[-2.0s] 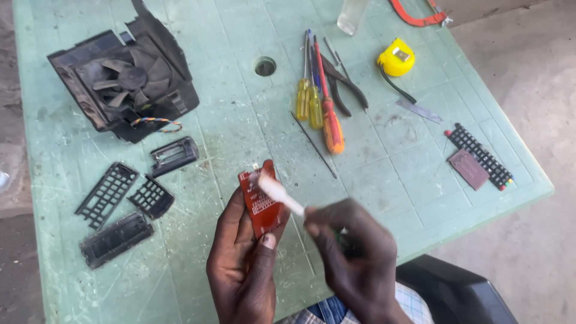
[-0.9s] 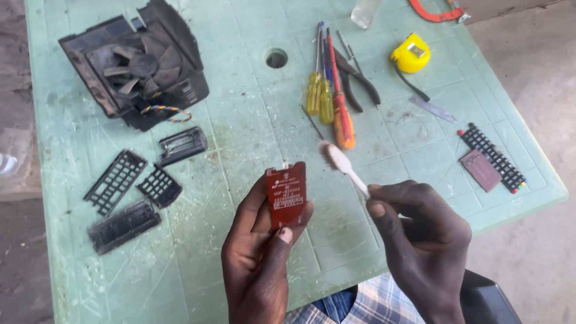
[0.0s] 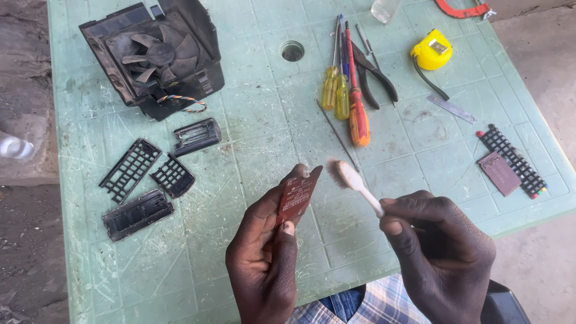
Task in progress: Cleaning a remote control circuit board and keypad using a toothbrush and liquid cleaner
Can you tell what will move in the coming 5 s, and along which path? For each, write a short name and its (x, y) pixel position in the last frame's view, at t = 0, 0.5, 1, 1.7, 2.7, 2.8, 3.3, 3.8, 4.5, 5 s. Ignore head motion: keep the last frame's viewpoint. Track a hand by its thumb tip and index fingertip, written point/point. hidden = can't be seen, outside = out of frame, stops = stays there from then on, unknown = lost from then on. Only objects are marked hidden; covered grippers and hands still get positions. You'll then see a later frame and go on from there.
red and green circuit board: (296, 198) (293, 195) (296, 195) (298, 197) (308, 197) (307, 198) (305, 200) (323, 227) (341, 205) (335, 209)
white and green toothbrush: (373, 201) (362, 205) (357, 203) (367, 205) (354, 201) (351, 193) (384, 198) (382, 176) (423, 154) (416, 157)
left hand: (290, 223)/(293, 181) (282, 224)/(286, 173) (276, 230)/(290, 182) (292, 226)/(290, 178) (301, 231)/(299, 184) (303, 232)/(298, 183) (301, 234)/(295, 180) (318, 263)/(326, 212) (319, 239)/(311, 218) (305, 230)/(297, 223)
right hand: (387, 223)/(388, 213) (371, 224)/(373, 217) (369, 218)/(369, 215) (382, 226)/(380, 217) (367, 217)/(364, 210) (363, 218)/(361, 211) (400, 219)/(400, 209) (386, 206)/(366, 191) (378, 180)/(368, 178) (389, 183)/(368, 190)

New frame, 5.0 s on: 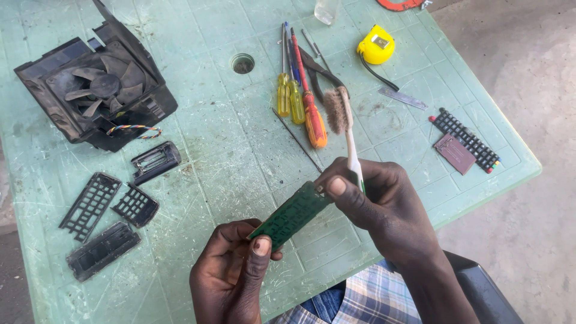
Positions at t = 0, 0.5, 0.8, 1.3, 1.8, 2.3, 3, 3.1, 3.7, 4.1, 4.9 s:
red and green circuit board: (290, 216) (279, 213) (283, 214) (275, 214) (269, 213) (272, 215) (268, 211) (277, 209) (267, 208) (274, 210) (261, 209)
white and green toothbrush: (353, 157) (363, 210) (360, 209) (357, 212) (372, 202) (365, 213) (338, 215) (342, 216) (336, 230) (358, 198) (339, 204)
left hand: (265, 241)/(261, 234) (259, 240)/(250, 236) (258, 244)/(248, 240) (256, 243)/(245, 238) (246, 241)/(236, 235) (253, 242)/(244, 238) (255, 241)/(246, 236) (261, 240)/(252, 236) (252, 242)/(240, 237) (258, 243)/(245, 240) (247, 243)/(236, 236)
right hand: (330, 185)/(316, 194) (371, 222)/(365, 205) (365, 221)/(360, 207) (369, 223)/(363, 208) (383, 220)/(376, 204) (377, 223)/(367, 206) (350, 227)/(346, 208) (350, 227)/(347, 209) (349, 242)/(339, 224) (370, 213)/(364, 197) (348, 215)/(346, 196)

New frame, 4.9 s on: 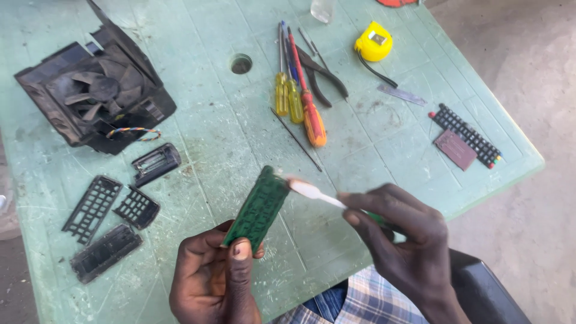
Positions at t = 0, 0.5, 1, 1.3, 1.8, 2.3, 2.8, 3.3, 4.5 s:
red and green circuit board: (257, 210) (261, 210) (257, 210) (274, 212) (289, 223) (273, 250) (262, 211) (250, 213) (258, 214)
white and green toothbrush: (336, 202) (360, 200) (322, 219) (372, 158) (299, 173) (261, 244) (299, 227) (289, 229) (284, 216)
left hand: (244, 244)/(233, 237) (244, 242)/(233, 236) (246, 245)/(237, 239) (259, 239)/(260, 238) (286, 240)/(283, 215) (246, 254)/(285, 192) (249, 236)/(254, 192) (244, 233)/(247, 188) (244, 240)/(249, 198)
right hand: (344, 213)/(342, 195) (367, 215)/(361, 198) (330, 235)/(327, 219) (376, 176)/(370, 166) (293, 237)/(286, 189) (280, 257)/(254, 227) (322, 229)/(319, 228) (314, 230)/(307, 234) (300, 236)/(293, 232)

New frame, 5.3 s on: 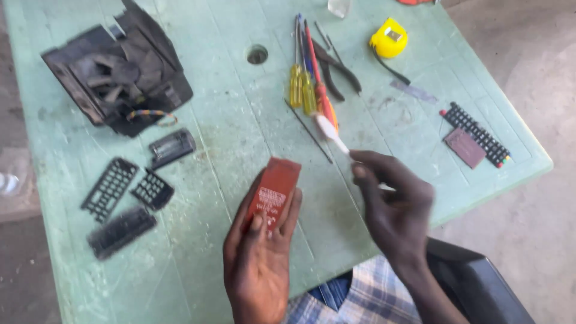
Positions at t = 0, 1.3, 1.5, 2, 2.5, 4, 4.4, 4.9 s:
red and green circuit board: (274, 195) (261, 194) (266, 193) (274, 206) (263, 197) (292, 209) (292, 198) (269, 202)
white and green toothbrush: (345, 149) (299, 227) (301, 215) (309, 186) (305, 201) (332, 161) (361, 164) (318, 200)
left hand: (257, 221)/(264, 183) (240, 219)/(252, 181) (240, 219)/(255, 179) (256, 226)/(261, 182) (244, 222)/(253, 179) (263, 214)/(291, 187) (283, 217)/(274, 169) (257, 212)/(269, 173)
right hand: (354, 176)/(351, 172) (327, 227)/(317, 229) (317, 224)/(307, 218) (319, 204)/(314, 194) (316, 208)/(309, 203) (314, 185)/(314, 167) (324, 185)/(321, 190) (314, 226)/(311, 219)

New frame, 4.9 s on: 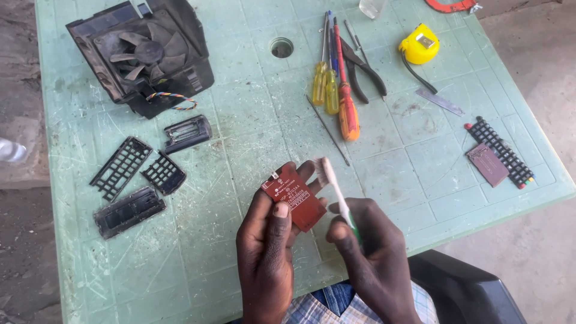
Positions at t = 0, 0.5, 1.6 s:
red and green circuit board: (293, 197) (296, 205) (303, 213)
white and green toothbrush: (341, 201) (320, 213) (328, 209)
left hand: (282, 206)/(294, 168) (292, 212)/(293, 171) (300, 214)/(311, 185)

